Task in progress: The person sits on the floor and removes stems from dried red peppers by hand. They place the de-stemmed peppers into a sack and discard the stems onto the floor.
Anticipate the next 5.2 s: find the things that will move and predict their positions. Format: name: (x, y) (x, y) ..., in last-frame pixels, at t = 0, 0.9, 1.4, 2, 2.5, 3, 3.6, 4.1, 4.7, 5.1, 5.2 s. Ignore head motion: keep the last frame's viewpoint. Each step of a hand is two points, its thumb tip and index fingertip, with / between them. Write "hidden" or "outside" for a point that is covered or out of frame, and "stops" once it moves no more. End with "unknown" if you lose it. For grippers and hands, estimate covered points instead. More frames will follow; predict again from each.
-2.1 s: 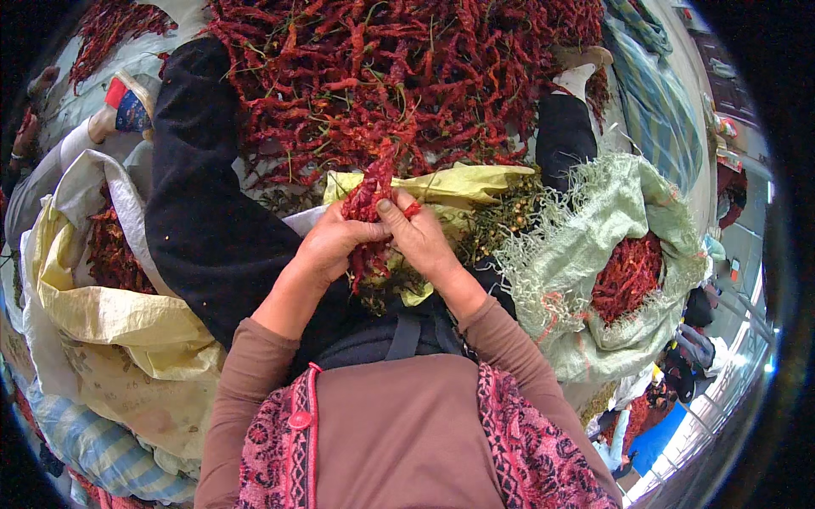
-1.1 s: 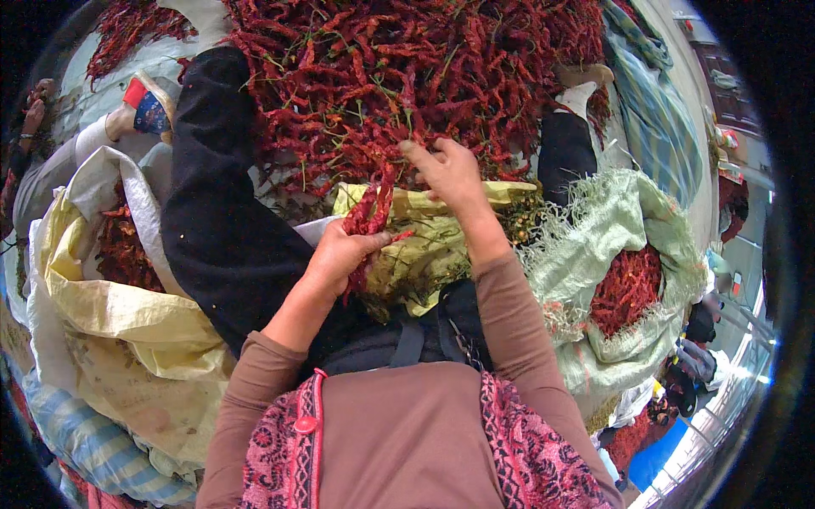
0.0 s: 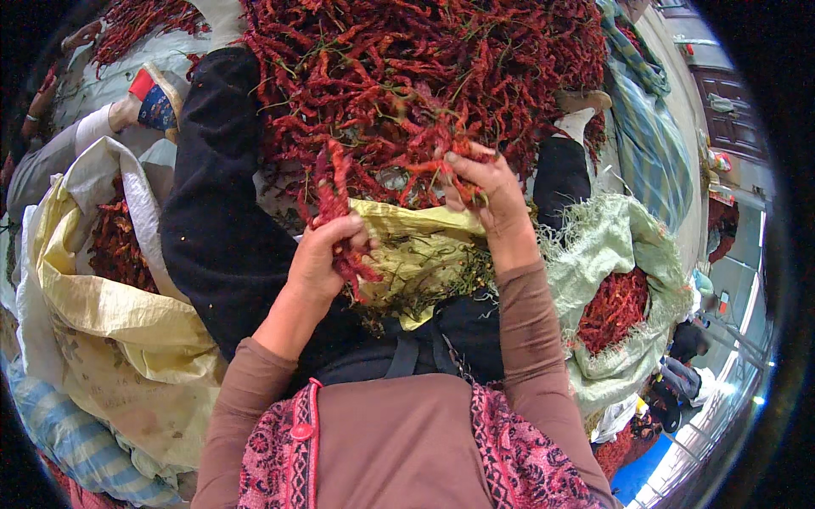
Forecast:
bunch of dried red peppers: (336, 216) (356, 218) (360, 229) (367, 209) (371, 209) (371, 230) (330, 213) (316, 218) (353, 217) stops
handful of red peppers with stems: (439, 168) (396, 229) (394, 231) (426, 220) (413, 213) (528, 294) (629, 381) hidden hidden hidden hidden
left hand: (360, 224)/(361, 220) (376, 208)/(382, 193) (361, 213)/(384, 193) (392, 226)/(394, 198) (398, 228)/(399, 205) (368, 223)/(388, 207) (328, 190)/(340, 190) (317, 183)/(330, 183) (359, 225)/(378, 213) (355, 219)/(374, 197) (352, 220)/(367, 194)
right hand: (449, 157)/(442, 153) (409, 228)/(408, 198) (382, 217)/(379, 217) (434, 198)/(434, 195) (413, 214)/(405, 211) (410, 237)/(415, 217) (642, 371)/(632, 363) (504, 454)/(505, 455) (412, 226)/(409, 214) (383, 237)/(380, 223) (387, 247)/(381, 234)

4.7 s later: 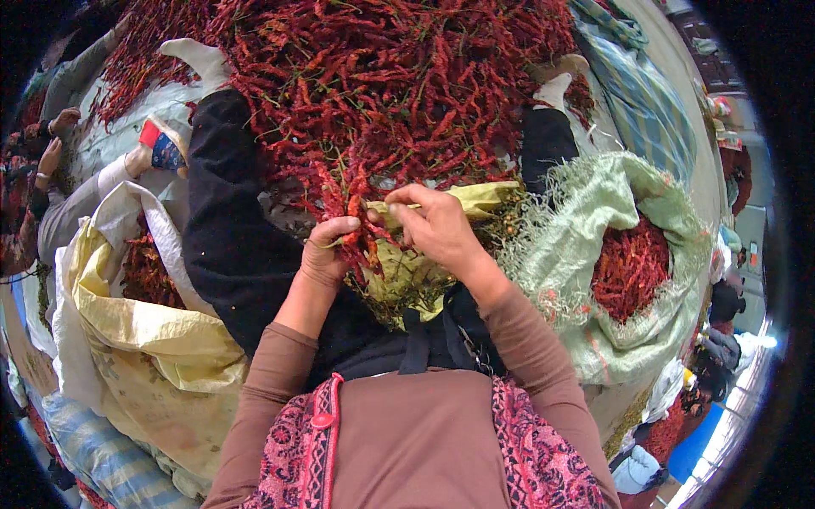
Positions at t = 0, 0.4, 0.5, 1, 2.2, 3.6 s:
bunch of dried red peppers: (348, 216) (351, 222) (353, 219) (363, 217) (358, 211) (371, 215)
left hand: (353, 222)/(371, 209) (351, 218)/(369, 198) (350, 221)/(362, 196) (383, 231)/(382, 208) (386, 236)/(387, 207) (386, 245)/(387, 224)
right hand: (400, 214)/(397, 204) (381, 232)/(378, 220) (387, 241)/(381, 231) (388, 211)/(391, 211) (456, 215)/(458, 232) (403, 206)/(397, 202)

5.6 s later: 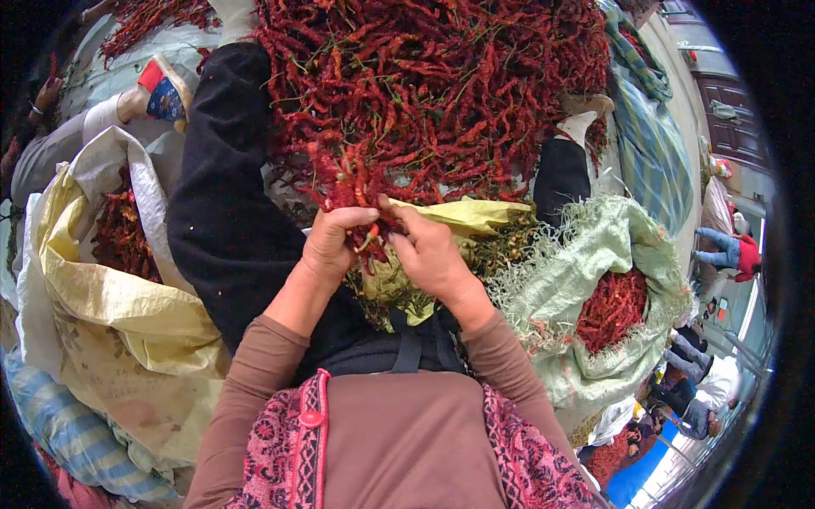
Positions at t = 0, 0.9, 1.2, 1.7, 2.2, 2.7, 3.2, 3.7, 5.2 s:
bunch of dried red peppers: (357, 201) (357, 220) (352, 212) (365, 220) (356, 207) (356, 206) (359, 209) (344, 205) (336, 193)
left hand: (374, 217)/(379, 193) (372, 209)/(366, 218) (368, 202)/(363, 213) (383, 229)/(383, 221) (377, 208)/(374, 193) (381, 214)/(376, 196) (384, 217)/(384, 195) (348, 192)/(355, 185) (351, 181)/(362, 183)
right hand: (398, 233)/(400, 221) (386, 251)/(385, 263) (387, 249)/(385, 259) (451, 203)/(447, 207) (414, 249)/(419, 233) (399, 223)/(403, 225) (405, 223)/(406, 230) (427, 251)/(423, 243) (377, 227)/(380, 224)

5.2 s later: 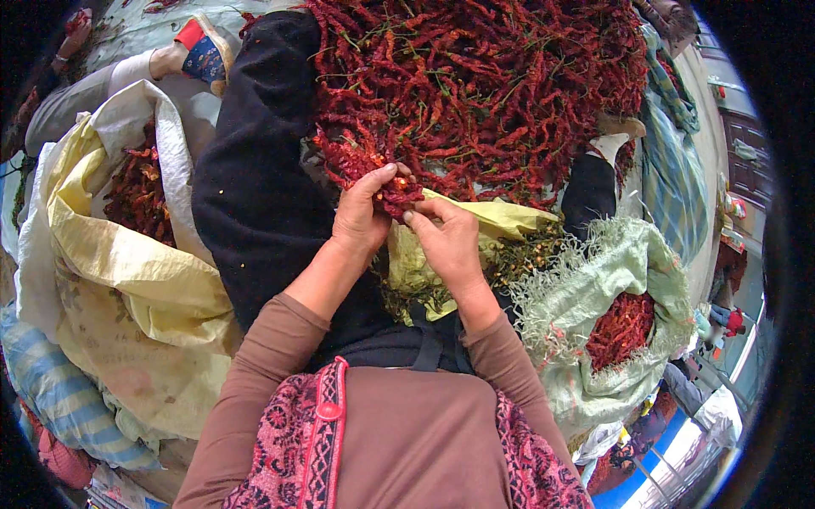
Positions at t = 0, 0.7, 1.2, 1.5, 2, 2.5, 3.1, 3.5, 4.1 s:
bunch of dried red peppers: (373, 176) (388, 185) (416, 209) (422, 216) (423, 221) (426, 219) (438, 214) (444, 225) (409, 216)
left hand: (391, 165)/(401, 169) (408, 187)/(410, 185) (426, 247)/(444, 210) (425, 256)/(443, 216) (421, 252)/(439, 224) (425, 260)/(440, 231) (423, 245)/(430, 211) (428, 257)/(437, 214) (421, 207)/(430, 195)
right hand: (412, 215)/(414, 213) (420, 283)/(407, 278) (474, 213)/(473, 206) (444, 211)/(447, 209) (470, 217)/(470, 228) (453, 213)/(454, 213) (431, 215)/(444, 181) (489, 173)/(475, 183) (485, 179)/(475, 193)

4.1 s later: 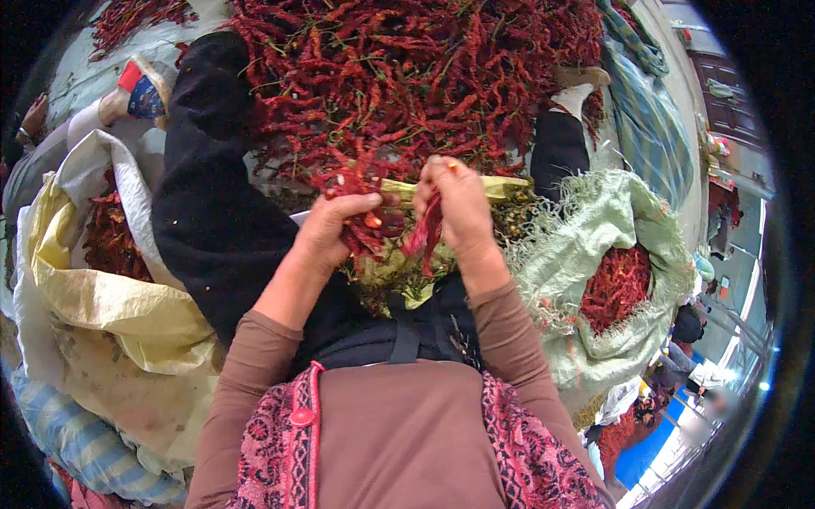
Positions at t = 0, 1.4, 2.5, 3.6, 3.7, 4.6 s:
bunch of dried red peppers: (363, 210) (365, 225) (335, 184) (308, 225) (302, 225) (320, 204)
left hand: (373, 198)/(382, 184) (375, 201)/(384, 184) (347, 169)/(344, 164) (331, 216)/(333, 200) (314, 212)/(318, 192) (341, 193)/(339, 173)
right hand: (435, 157)/(428, 174) (362, 166)/(367, 173) (363, 212)/(362, 210) (395, 268)/(393, 264) (396, 233)/(393, 228) (387, 150)/(385, 154)

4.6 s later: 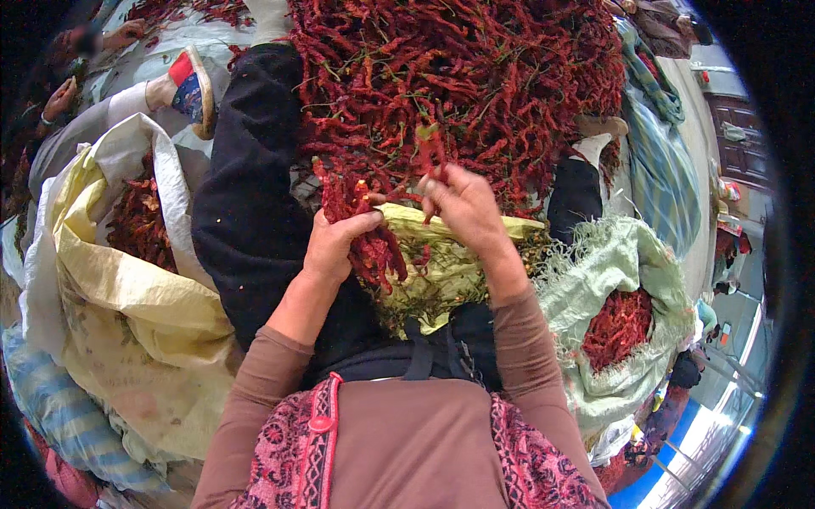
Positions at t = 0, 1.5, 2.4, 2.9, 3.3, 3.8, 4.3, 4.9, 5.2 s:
bunch of dried red peppers: (359, 225) (440, 262) hidden hidden hidden hidden hidden hidden hidden
small dried red pepper: hidden hidden hidden hidden (360, 168) (403, 214) (325, 220) hidden hidden
small cluster of dried red peppers: hidden hidden hidden hidden hidden hidden hidden (428, 141) (438, 155)
left hand: (380, 218)/(379, 199) (462, 227)/(464, 222) (409, 251)/(414, 244) (362, 200)/(348, 179) (358, 172)/(353, 163) (411, 226)/(408, 224) (310, 187)/(299, 215) (366, 178)/(377, 176) (371, 180)/(379, 174)
right hand: (425, 184)/(422, 187) (394, 300)/(394, 275) (406, 302)/(404, 298) (404, 200)/(405, 194) (426, 169)/(425, 162) (413, 189)/(420, 195) (357, 202)/(356, 168) (428, 146)/(427, 138) (430, 170)/(420, 162)

